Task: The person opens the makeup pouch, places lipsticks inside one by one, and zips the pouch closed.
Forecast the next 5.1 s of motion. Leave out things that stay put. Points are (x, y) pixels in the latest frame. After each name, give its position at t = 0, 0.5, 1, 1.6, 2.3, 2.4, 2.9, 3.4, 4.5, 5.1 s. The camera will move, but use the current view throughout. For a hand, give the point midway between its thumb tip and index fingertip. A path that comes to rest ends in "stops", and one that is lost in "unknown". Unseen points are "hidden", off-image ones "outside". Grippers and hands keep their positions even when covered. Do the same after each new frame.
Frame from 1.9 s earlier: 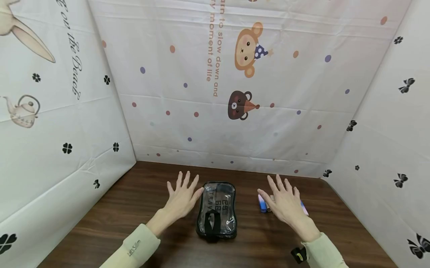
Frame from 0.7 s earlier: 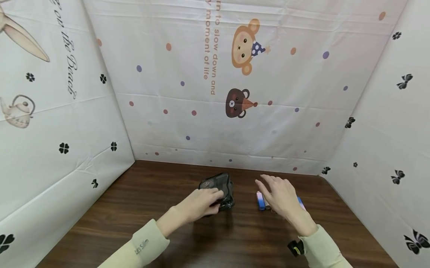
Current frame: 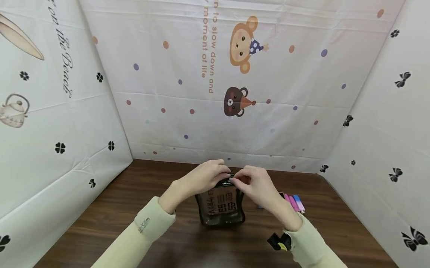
clear makeup pouch with black trim: (220, 203) (214, 199) (213, 198) (216, 197) (218, 195) (225, 200) (229, 209) (227, 210) (222, 207) (220, 205)
left hand: (231, 179) (231, 184) (228, 184) (226, 180) (219, 181) (215, 184) (206, 201) (205, 201) (197, 194) (194, 193)
right hand: (233, 184) (231, 190) (236, 189) (246, 186) (231, 183) (228, 184) (219, 199) (214, 203) (228, 197) (237, 196)

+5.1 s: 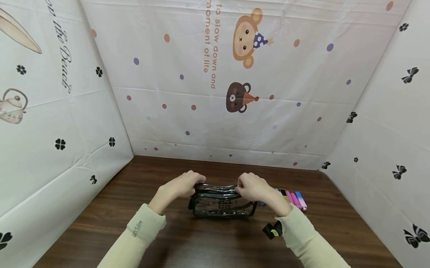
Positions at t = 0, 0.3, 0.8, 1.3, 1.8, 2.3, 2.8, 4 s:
pink and blue gradient lipstick: (263, 200) (263, 200) (263, 200) (263, 200) (263, 200) (262, 198) (261, 195) (258, 187)
left hand: (196, 191) (196, 190) (195, 190) (194, 189) (194, 189) (201, 181) (207, 190) (206, 187)
right hand: (241, 194) (244, 193) (251, 192) (260, 193) (259, 199) (260, 204) (264, 196) (266, 193)

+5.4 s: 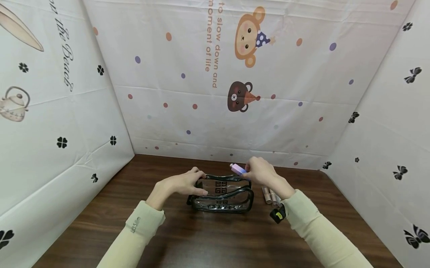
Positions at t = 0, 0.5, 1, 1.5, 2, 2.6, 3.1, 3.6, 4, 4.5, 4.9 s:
pink and blue gradient lipstick: (239, 170) (223, 180) (215, 190) (216, 205) stops
rose gold lipstick: (267, 196) (267, 196) (267, 196) (267, 196) (267, 196) (264, 191) (260, 190) (260, 181) (257, 173) (246, 169) (234, 173)
right hand: (246, 177) (229, 186) (219, 193) (220, 189) (260, 182) (266, 197) (265, 196) (268, 190) (263, 183) (254, 178) (242, 180)

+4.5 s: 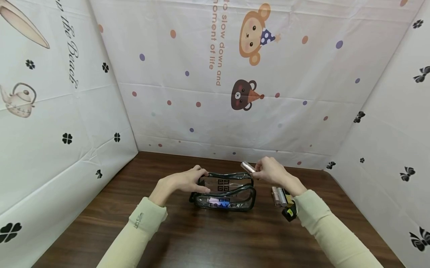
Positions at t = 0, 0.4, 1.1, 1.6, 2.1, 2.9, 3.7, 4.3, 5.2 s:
rose gold lipstick: (249, 168) (237, 172) (235, 180) (236, 200) stops
rose gold lipstick: (275, 196) (275, 196) (275, 196) (275, 196) (275, 196) (271, 193) (267, 187) (263, 180) (255, 169)
right hand: (257, 177) (245, 178) (243, 185) (243, 184) (266, 178) (276, 198) (275, 195) (269, 188) (262, 178)

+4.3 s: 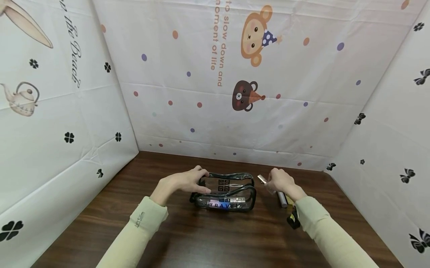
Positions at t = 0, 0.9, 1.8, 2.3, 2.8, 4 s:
rose gold lipstick: (264, 180) (256, 169) (233, 174) (221, 180) (213, 185) (216, 200)
right hand: (270, 189) (262, 179) (239, 180) (227, 186) (219, 190) (237, 173)

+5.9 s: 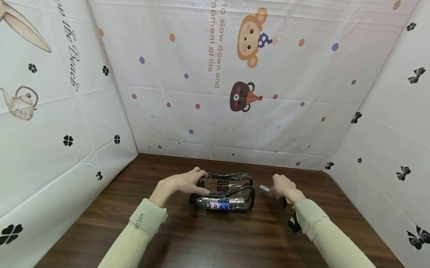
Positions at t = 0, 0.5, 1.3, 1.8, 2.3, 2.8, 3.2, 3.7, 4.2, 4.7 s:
silver lipstick: (267, 189) (264, 179) (250, 169) (236, 174) (232, 181) (233, 183) (240, 201) stops
right hand: (274, 195) (270, 186) (256, 176) (241, 178) (239, 185) (239, 186) (249, 175) (283, 189) (289, 199) (288, 201)

